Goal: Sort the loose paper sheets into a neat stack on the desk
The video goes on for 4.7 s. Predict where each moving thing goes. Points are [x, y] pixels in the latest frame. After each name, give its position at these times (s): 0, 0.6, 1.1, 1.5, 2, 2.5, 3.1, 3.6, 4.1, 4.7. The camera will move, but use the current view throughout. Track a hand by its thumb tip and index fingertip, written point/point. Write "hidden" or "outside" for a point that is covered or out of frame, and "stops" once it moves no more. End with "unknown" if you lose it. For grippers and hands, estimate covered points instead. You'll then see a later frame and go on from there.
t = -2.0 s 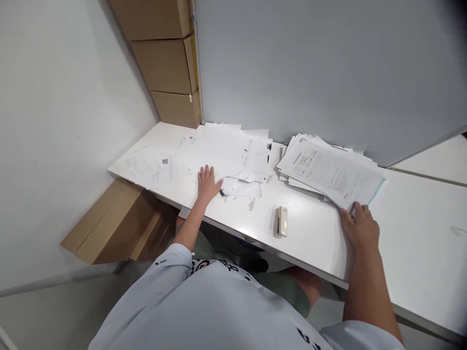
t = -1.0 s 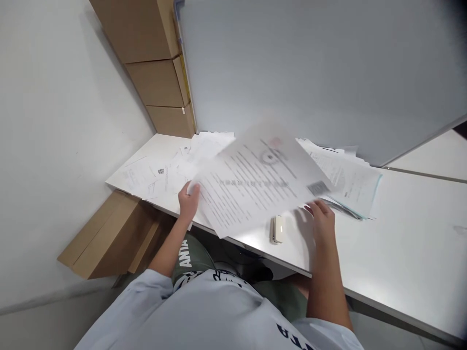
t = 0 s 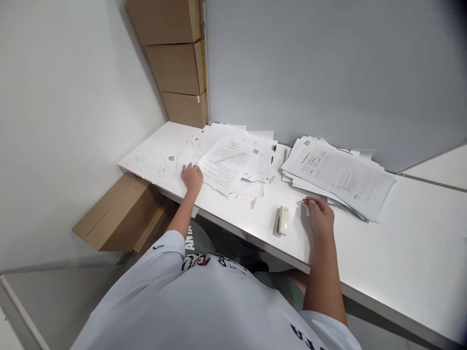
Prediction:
printed document with diagonal watermark: [227, 162] [227, 162] [229, 162] [234, 164] [235, 161] [236, 161] [237, 160] [236, 162] [230, 167] [234, 160]
left hand: [198, 167]/[200, 167] [200, 169]/[200, 168] [196, 165]/[195, 163] [206, 168]/[206, 162] [207, 171]/[203, 162] [197, 165]/[196, 162] [208, 179]/[204, 172] [173, 167]/[171, 159] [214, 171]/[206, 163] [213, 163]/[206, 152]
right hand: [310, 201]/[306, 199] [298, 197]/[296, 193] [225, 197]/[228, 189] [243, 192]/[243, 188] [244, 191]/[244, 187] [243, 193]/[242, 185] [244, 191]/[245, 184] [248, 191]/[245, 187] [256, 189]/[251, 192] [253, 186]/[251, 186]

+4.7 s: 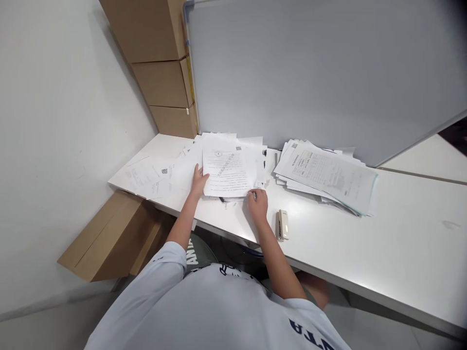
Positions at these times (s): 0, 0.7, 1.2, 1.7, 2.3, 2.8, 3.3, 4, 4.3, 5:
printed document with diagonal watermark: [229, 168] [223, 192] [226, 212] [251, 201] [240, 200] [229, 208] [292, 264] [343, 298] [347, 299] [349, 282]
left hand: [209, 174]/[201, 163] [209, 199]/[210, 194] [223, 232]/[223, 227] [220, 217]/[216, 228] [196, 185]/[189, 177] [187, 193]/[179, 186] [215, 199]/[217, 194] [314, 229]/[310, 213] [312, 227]/[311, 216] [306, 224]/[312, 221]
right hand: [251, 193]/[249, 194] [253, 201]/[256, 195] [248, 227]/[248, 219] [272, 220]/[272, 212] [267, 226]/[276, 214] [263, 228]/[262, 223] [334, 279]/[329, 272] [392, 321]/[387, 311] [399, 324]/[393, 312] [400, 313]/[398, 301]

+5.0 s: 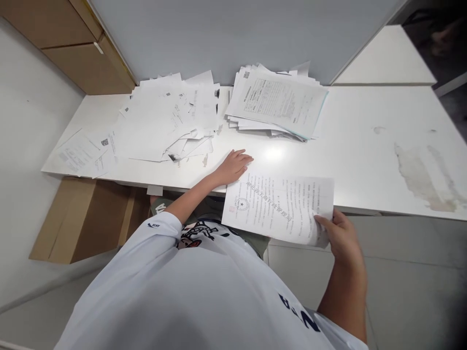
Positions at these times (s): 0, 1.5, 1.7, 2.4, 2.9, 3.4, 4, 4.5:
printed document with diagonal watermark: [278, 205] [265, 106] stops
white document with round emblem: hidden [151, 132] [147, 129] [181, 141] [173, 131] [172, 154] [150, 177] [150, 183]
left hand: [248, 166]/[255, 162] [189, 153]/[188, 140] [176, 147]/[166, 133] [151, 145]/[154, 145] [154, 145]/[153, 140] [166, 192]/[169, 188] [154, 194]/[151, 191] [157, 198]/[164, 197]
right hand: [314, 215]/[316, 207] [319, 165]/[339, 150] [323, 175]/[341, 162] [328, 180]/[332, 174] [326, 177]/[329, 172] [195, 208]/[184, 203] [169, 192]/[166, 186] [188, 207]/[189, 219]

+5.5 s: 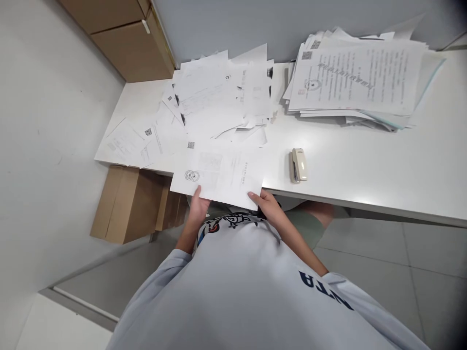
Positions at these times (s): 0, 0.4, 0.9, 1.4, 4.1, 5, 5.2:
white document with round emblem: [218, 173] [226, 176] [233, 178] [312, 211] hidden [347, 87] [347, 87]
white form with black-smudged edge: [208, 95] [208, 95] [208, 95] [208, 95] [208, 95] [210, 112] [211, 122]
left hand: [201, 184]/[203, 178] [189, 184]/[187, 180] [188, 188]/[187, 192] [235, 215]/[228, 221] [312, 155]/[314, 155] [217, 143]/[219, 138] [216, 147]/[222, 149]
right hand: [248, 192]/[244, 194] [259, 196]/[254, 188] [264, 192]/[260, 190] [352, 227]/[351, 213] unknown

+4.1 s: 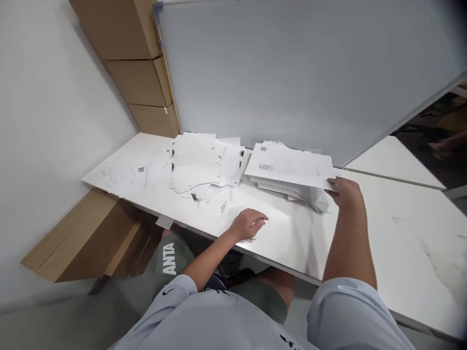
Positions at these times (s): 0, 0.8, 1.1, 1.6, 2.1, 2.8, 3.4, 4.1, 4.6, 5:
white form with black-smudged edge: [196, 161] [195, 169] [194, 176] [193, 174] [207, 177] [191, 204] [189, 221] [194, 198] [206, 222] [259, 290]
left hand: [263, 219]/[267, 220] [197, 192]/[200, 188] [195, 195]/[200, 198] [199, 195]/[202, 194] [193, 201]/[201, 192] [196, 241]/[203, 233] [180, 191]/[174, 180] [154, 180]/[161, 183] [152, 200]/[157, 206] [218, 242]/[221, 238]

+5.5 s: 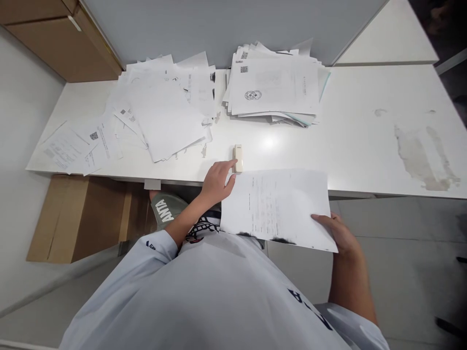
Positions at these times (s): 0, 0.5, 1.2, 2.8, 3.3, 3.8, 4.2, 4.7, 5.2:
white form with black-smudged edge: [277, 206] [280, 209] [280, 210] [339, 101] [275, 97] stops
faintly printed white sheet: [166, 119] [166, 119] [166, 119] [166, 119] [166, 119] [182, 152] [179, 174] [97, 170] [108, 183]
white sheet with QR code and printed header: hidden hidden hidden hidden hidden hidden [141, 139] [171, 158] [166, 168]
left hand: [234, 174]/[240, 161] [238, 175]/[248, 157] [237, 171]/[248, 154] [235, 175]/[238, 155] [204, 167]/[199, 147] [191, 175]/[177, 157] [166, 209]/[170, 191] [113, 201]/[111, 195] [127, 206]/[127, 199]
right hand: [309, 216]/[309, 214] [311, 219]/[311, 215] [316, 222]/[320, 218] [366, 104]/[365, 104] unknown

